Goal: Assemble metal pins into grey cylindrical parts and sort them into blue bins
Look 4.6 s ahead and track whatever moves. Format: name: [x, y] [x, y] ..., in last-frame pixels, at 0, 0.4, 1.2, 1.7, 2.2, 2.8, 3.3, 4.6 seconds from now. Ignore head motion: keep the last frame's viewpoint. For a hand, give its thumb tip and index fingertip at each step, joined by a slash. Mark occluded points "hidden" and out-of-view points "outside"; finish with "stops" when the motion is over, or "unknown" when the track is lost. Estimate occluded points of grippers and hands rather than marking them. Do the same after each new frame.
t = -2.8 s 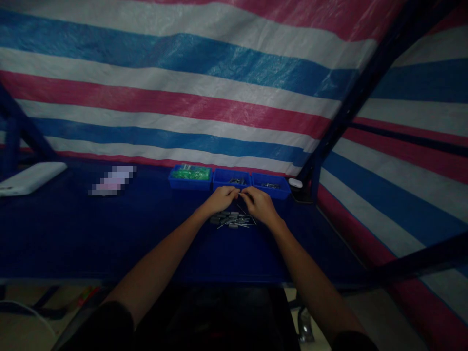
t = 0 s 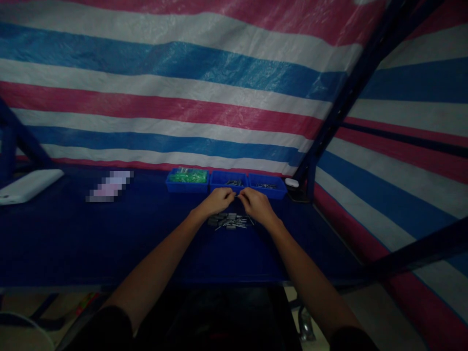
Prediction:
thin metal pin: [237, 196] [250, 185] hidden hidden hidden hidden hidden hidden
thin metal pin: hidden hidden [240, 193] [236, 197] [238, 194] [236, 197] [267, 184] hidden
left hand: [235, 193]/[231, 202] [242, 196]/[241, 204] [237, 195]/[238, 193] [235, 199]/[235, 198] [234, 195]/[236, 197] [234, 196]/[234, 205] [229, 206]/[232, 209] [230, 191]/[227, 205]
right hand: [240, 196]/[239, 198] [256, 185]/[255, 187] [242, 193]/[239, 197] [239, 198]/[237, 200] [241, 195]/[240, 199] [240, 198]/[241, 203] [263, 182]/[263, 183] [231, 201]/[230, 199]

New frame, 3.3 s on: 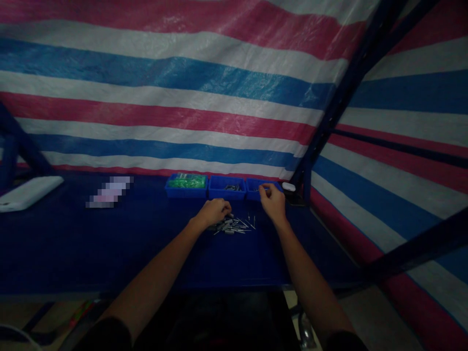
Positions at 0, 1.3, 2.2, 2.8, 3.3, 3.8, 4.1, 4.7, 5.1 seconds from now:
grey cylindrical part: hidden hidden hidden hidden [224, 211] [226, 196] [219, 186] hidden hidden
left hand: [228, 211]/[230, 213] [229, 196]/[226, 210] [220, 212]/[220, 214] [217, 206]/[220, 208] [221, 212]/[222, 211] [214, 205]/[212, 207] [211, 209]/[212, 208] [211, 195]/[214, 192] [212, 190]/[213, 194]
right hand: [261, 187]/[261, 188] [230, 206]/[229, 204] [235, 200]/[235, 200] [224, 219]/[226, 217] [224, 211]/[226, 213] [227, 195]/[228, 198] [224, 185]/[226, 184] [215, 202]/[213, 200] [216, 196]/[216, 194]

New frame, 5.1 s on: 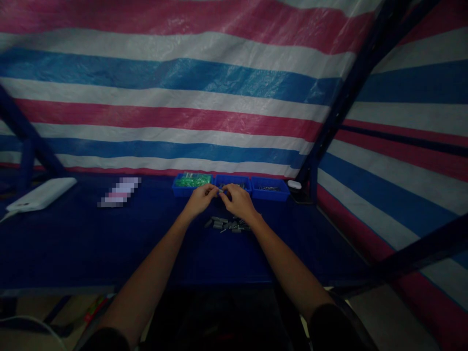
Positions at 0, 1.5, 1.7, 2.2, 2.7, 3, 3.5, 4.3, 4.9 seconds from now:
grey cylindrical part: hidden [215, 194] [228, 177] hidden hidden hidden hidden hidden hidden
grey cylindrical part: hidden [208, 224] [208, 224] [205, 208] [218, 197] [220, 194] [239, 186] hidden hidden
grey cylindrical part: hidden hidden hidden hidden hidden hidden [218, 213] [230, 188] hidden
left hand: [218, 189]/[219, 193] [213, 189]/[213, 193] [213, 219]/[210, 214] [205, 210]/[208, 207] [217, 194]/[217, 193] [219, 194]/[220, 197] [219, 211]/[220, 211] [221, 204]/[224, 204] [221, 197]/[224, 202]
right hand: [221, 195]/[221, 193] [219, 194]/[218, 194] [224, 176]/[225, 174] [226, 195]/[226, 194] [221, 199]/[221, 201] [222, 197]/[221, 196] [238, 187]/[240, 183] [233, 188]/[232, 194] [228, 195]/[229, 191]

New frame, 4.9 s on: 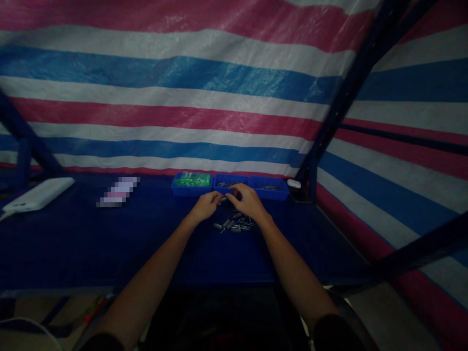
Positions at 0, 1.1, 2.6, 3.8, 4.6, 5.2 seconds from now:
grey cylindrical part: [223, 198] [241, 184] hidden hidden hidden hidden
grey cylindrical part: [218, 226] [222, 225] [235, 188] hidden hidden hidden
grey cylindrical part: hidden hidden [227, 213] [232, 184] hidden hidden
left hand: [221, 196]/[224, 201] [217, 225]/[217, 223] [226, 213]/[225, 212] [233, 209]/[231, 208] [221, 197]/[221, 194] [223, 192]/[224, 199]
right hand: [229, 194]/[229, 190] [239, 184]/[240, 180] [236, 190]/[233, 194] [233, 185]/[232, 185] [226, 202]/[223, 198] [227, 193]/[227, 196]

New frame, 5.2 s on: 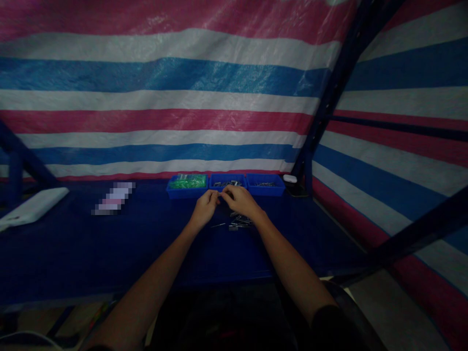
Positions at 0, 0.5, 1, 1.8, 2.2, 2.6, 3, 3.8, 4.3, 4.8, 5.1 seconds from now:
grey cylindrical part: [219, 195] [230, 189] hidden hidden hidden hidden hidden hidden hidden hidden hidden
grey cylindrical part: hidden [230, 205] [223, 193] [234, 182] hidden hidden hidden hidden hidden hidden hidden
grey cylindrical part: [233, 228] [233, 228] [233, 228] [230, 226] [217, 195] [221, 191] [236, 183] hidden hidden hidden hidden
thin metal pin: [219, 225] [219, 225] [219, 225] [219, 225] [219, 225] [219, 225] [220, 226] [214, 197] [221, 193] [228, 191] hidden
left hand: [217, 192]/[220, 199] [226, 205]/[226, 208] [223, 196]/[222, 193] [232, 228]/[229, 226] [216, 193]/[217, 203] [221, 196]/[221, 194] [223, 226]/[222, 222] [213, 190]/[210, 190] [219, 194]/[219, 197] [219, 199]/[222, 196] [211, 212]/[223, 201]
right hand: [222, 193]/[222, 196] [227, 194]/[227, 192] [224, 191]/[227, 200] [232, 185]/[232, 184] [218, 198]/[218, 197] [221, 191]/[223, 198] [231, 185]/[232, 183] [217, 200]/[217, 199] [225, 191]/[228, 199] [232, 185]/[233, 193] [253, 182]/[258, 180]

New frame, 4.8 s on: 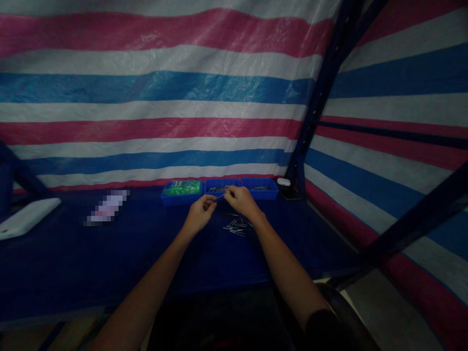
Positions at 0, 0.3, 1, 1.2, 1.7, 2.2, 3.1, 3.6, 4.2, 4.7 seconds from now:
thin metal pin: [231, 214] [231, 214] [224, 208] [221, 209] [240, 185] hidden hidden hidden hidden hidden
thin metal pin: hidden hidden hidden hidden [225, 226] [214, 204] [241, 187] hidden hidden hidden
thin metal pin: hidden hidden hidden hidden hidden hidden [230, 216] [222, 202] hidden hidden
thin metal pin: hidden hidden hidden hidden hidden hidden hidden hidden [233, 228] [215, 205]
left hand: [214, 204]/[217, 201] [206, 218]/[218, 207] [204, 213]/[212, 192] [216, 211]/[221, 203] [225, 220]/[224, 221] [212, 206]/[211, 210] [224, 215]/[225, 217] [218, 205]/[219, 206] [229, 228]/[229, 225] [210, 202]/[212, 205]
right hand: [226, 191]/[227, 198] [247, 186]/[252, 184] [229, 208]/[229, 210] [227, 209]/[226, 212] [240, 186]/[241, 189] [218, 204]/[218, 203] [240, 188]/[241, 190] [225, 198]/[226, 201] [256, 181]/[259, 181] [220, 207]/[220, 208]

